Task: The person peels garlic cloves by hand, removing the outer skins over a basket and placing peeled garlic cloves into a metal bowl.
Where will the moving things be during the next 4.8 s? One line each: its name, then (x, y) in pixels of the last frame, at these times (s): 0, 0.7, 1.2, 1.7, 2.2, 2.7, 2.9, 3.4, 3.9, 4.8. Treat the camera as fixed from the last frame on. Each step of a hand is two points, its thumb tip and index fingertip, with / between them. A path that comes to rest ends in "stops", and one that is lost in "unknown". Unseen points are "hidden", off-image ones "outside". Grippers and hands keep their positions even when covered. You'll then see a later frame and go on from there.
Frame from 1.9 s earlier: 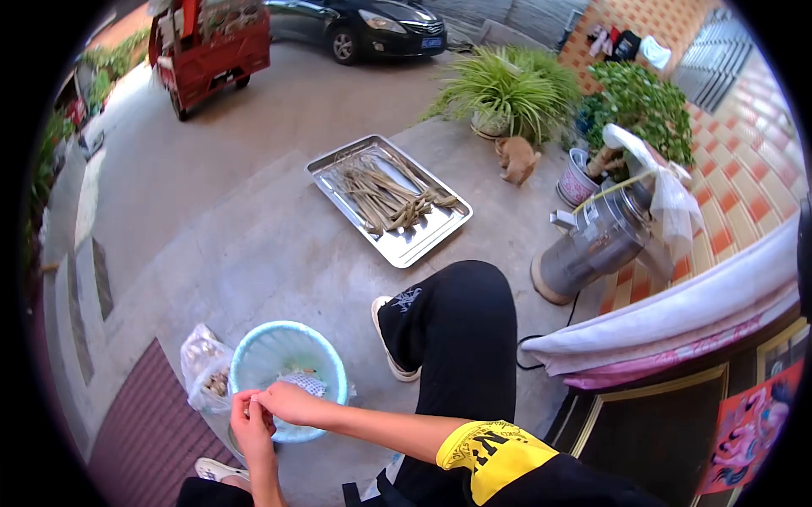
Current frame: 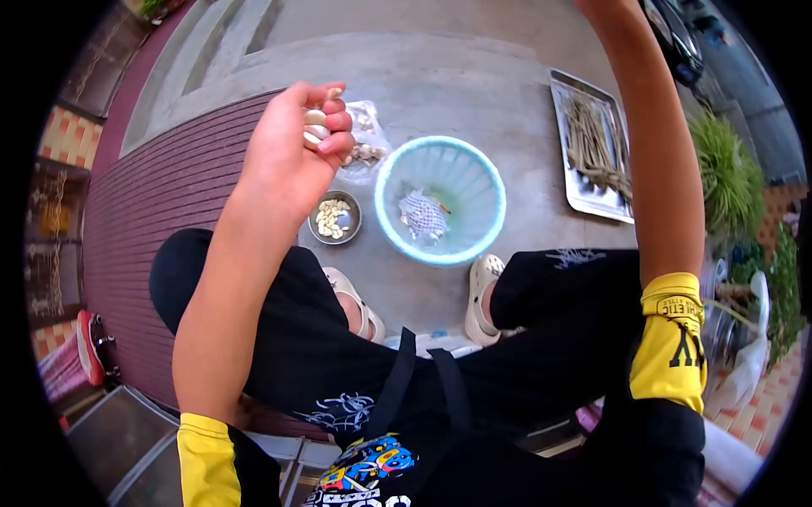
garlic clove: (334, 93) hidden hidden hidden hidden hidden hidden (427, 193) (413, 177) (421, 189)
handful of garlic cloves: (315, 128) hidden hidden hidden hidden hidden hidden hidden (393, 209) (396, 215)
left hand: (329, 89)/(336, 90) (420, 87)/(424, 93) (379, 150)/(387, 154) (371, 172)/(382, 173) (417, 185)/(427, 191) (421, 205)/(434, 210) (426, 205)/(437, 208) (424, 192)/(425, 198) (409, 179)/(414, 180) (413, 187)/(418, 191)
right hand: outside outside (629, 27)/(632, 44) (490, 108)/(500, 119) (425, 189)/(430, 204) (430, 208)/(434, 210) (433, 204)/(436, 217) (433, 196)/(434, 211) (433, 182)/(436, 184) (426, 194)/(432, 200)

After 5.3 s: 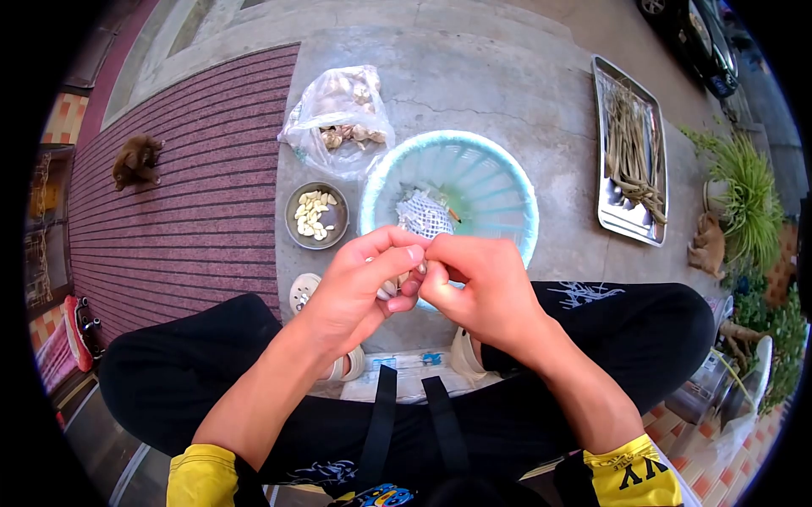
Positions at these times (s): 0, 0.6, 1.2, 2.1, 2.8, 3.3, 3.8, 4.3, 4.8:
garlic clove: (421, 266) (412, 239) (418, 244) (416, 246) (414, 253) (423, 249) (432, 252) (424, 249) (412, 248)
handful of garlic cloves: (388, 288) (372, 254) (376, 263) (376, 267) (376, 267) (376, 263) (376, 271) (371, 258) (374, 264)
left hand: (414, 250)/(424, 251) (407, 241)/(418, 229) (416, 245)/(420, 239) (416, 249)/(419, 247) (421, 256)/(417, 254) (417, 250)/(416, 253) (412, 256)/(417, 256) (409, 249)/(419, 240) (412, 252)/(410, 241)
right hand: (426, 271)/(432, 270) (439, 250)/(442, 240) (436, 257)/(441, 253) (434, 261)/(439, 254) (430, 262)/(440, 257) (432, 232)/(432, 257) (451, 222)/(447, 275) (438, 221)/(439, 259) (429, 249)/(424, 237)

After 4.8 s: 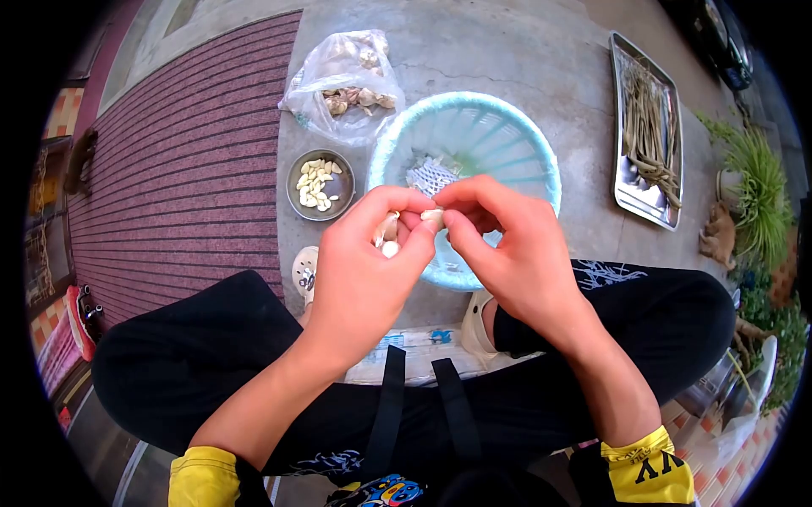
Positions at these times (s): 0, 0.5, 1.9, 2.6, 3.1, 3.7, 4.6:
garlic clove: (433, 218) (432, 227) (420, 207) (404, 229) (434, 244) (448, 250) (432, 252)
handful of garlic cloves: (387, 236) hidden (377, 228) (391, 259) (405, 279) (421, 300) hidden
left hand: (433, 222)/(430, 209) (428, 239)/(426, 223) (423, 218)/(422, 205) (393, 202)/(422, 199) (441, 256)/(445, 233) (431, 261)/(455, 243) (354, 195)/(354, 208)
right hand: (453, 219)/(446, 205) (443, 228)/(450, 220) (460, 208)/(459, 182) (418, 242)/(413, 217) (449, 254)/(448, 246) (451, 253)/(452, 247) (431, 262)/(428, 247)

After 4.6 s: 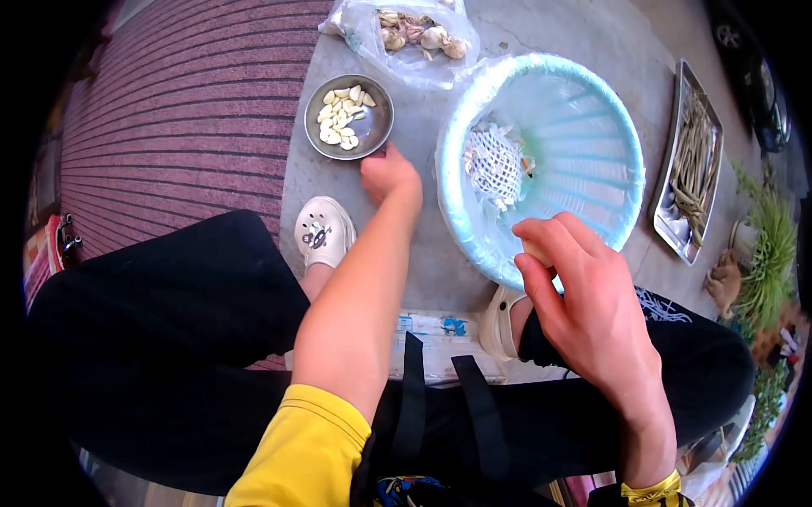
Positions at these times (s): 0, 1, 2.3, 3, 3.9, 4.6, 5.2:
garlic clove: (535, 251) (587, 248) (594, 213) (598, 206) (602, 225) (592, 205) (604, 231)
handful of garlic cloves: hidden hidden (563, 299) (540, 272) hidden hidden hidden
left hand: (391, 145)/(386, 160) (475, 94)/(474, 154) (603, 217)/(610, 209) (584, 200)/(593, 189) (593, 223)/(594, 190) (594, 203)/(592, 183) (598, 227)/(593, 218)
right hand: (529, 264)/(532, 244) (588, 270)/(597, 238) (622, 233)/(596, 271) (626, 246)/(626, 217) (621, 254)/(634, 242) (623, 237)/(621, 224) (627, 241)/(641, 236)

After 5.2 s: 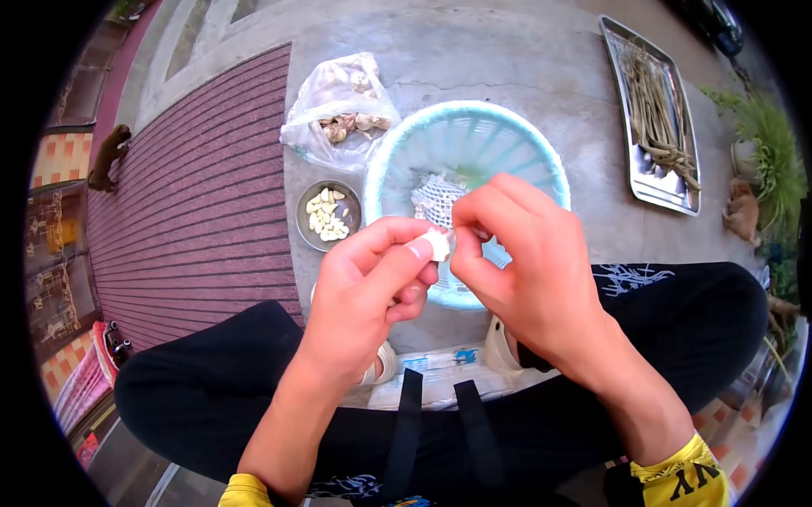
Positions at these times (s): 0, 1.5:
right hand: (465, 243)/(470, 233) (453, 263)/(458, 251)

